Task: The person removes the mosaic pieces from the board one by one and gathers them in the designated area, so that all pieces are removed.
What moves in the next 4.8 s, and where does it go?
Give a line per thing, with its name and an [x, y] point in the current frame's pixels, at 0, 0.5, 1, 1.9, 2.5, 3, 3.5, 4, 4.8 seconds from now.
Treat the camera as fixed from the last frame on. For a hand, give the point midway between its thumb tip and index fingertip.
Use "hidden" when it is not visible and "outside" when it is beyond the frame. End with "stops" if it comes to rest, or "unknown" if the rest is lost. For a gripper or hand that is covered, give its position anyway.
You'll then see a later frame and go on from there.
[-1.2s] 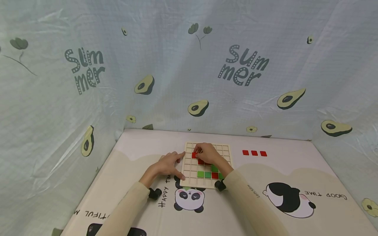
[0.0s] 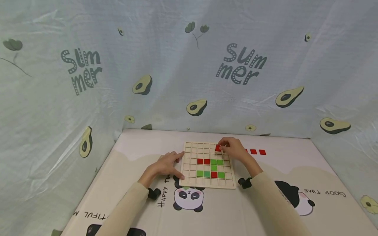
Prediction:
red square tile: [218, 148] [239, 151] [248, 156] [246, 159] stops
right hand: [216, 147] [237, 149] [246, 154] [245, 159] [245, 158] [245, 159] [245, 156] [229, 152] [203, 153]

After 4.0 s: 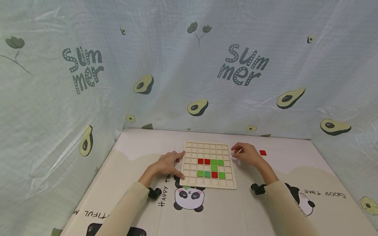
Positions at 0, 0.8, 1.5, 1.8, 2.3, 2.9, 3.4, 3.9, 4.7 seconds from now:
right hand: [230, 153] [204, 153] [197, 161] stops

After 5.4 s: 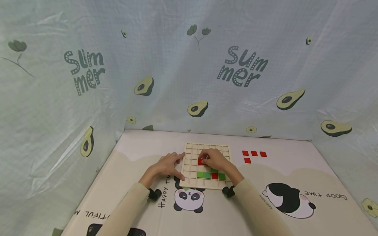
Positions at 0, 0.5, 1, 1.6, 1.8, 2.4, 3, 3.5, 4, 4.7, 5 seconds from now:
red square tile: [201, 162] [201, 162] [201, 159] [212, 157] [217, 158] [234, 156] [249, 156] [258, 159] stops
right hand: [198, 160] [197, 160] [198, 158] [209, 157] [214, 157] [233, 155] [248, 155] [256, 157] [256, 160] stops

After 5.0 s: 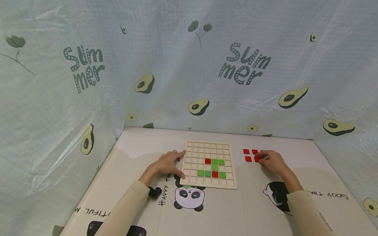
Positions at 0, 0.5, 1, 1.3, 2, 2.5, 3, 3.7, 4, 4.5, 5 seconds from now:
right hand: [255, 159] [255, 160] [255, 160] [255, 160] [246, 156] [225, 155] [210, 158] [204, 162] stops

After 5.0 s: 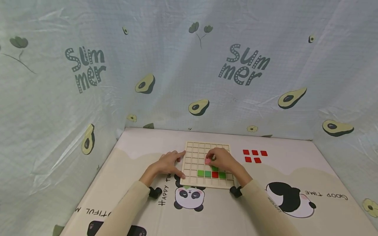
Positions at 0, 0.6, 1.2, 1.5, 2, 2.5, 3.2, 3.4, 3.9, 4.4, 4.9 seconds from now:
red square tile: [208, 161] [208, 161] [215, 157] [232, 155] [260, 157] [267, 160] [266, 159] [266, 159] [266, 160] [266, 160] hidden
right hand: [204, 162] [205, 160] [213, 156] [230, 153] [257, 155] [265, 158] [264, 159] [264, 160] [264, 160] [262, 159] [241, 157]

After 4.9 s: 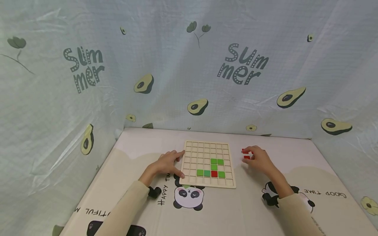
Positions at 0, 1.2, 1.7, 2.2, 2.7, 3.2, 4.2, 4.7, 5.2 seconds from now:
green square tile: [214, 161] [214, 161] [214, 161] [214, 161] [214, 161] [214, 159] [248, 163] [250, 166] [251, 168]
right hand: [240, 156] [210, 161] [211, 161] [210, 160] [211, 160] [212, 158] [245, 162] [248, 165] [247, 168]

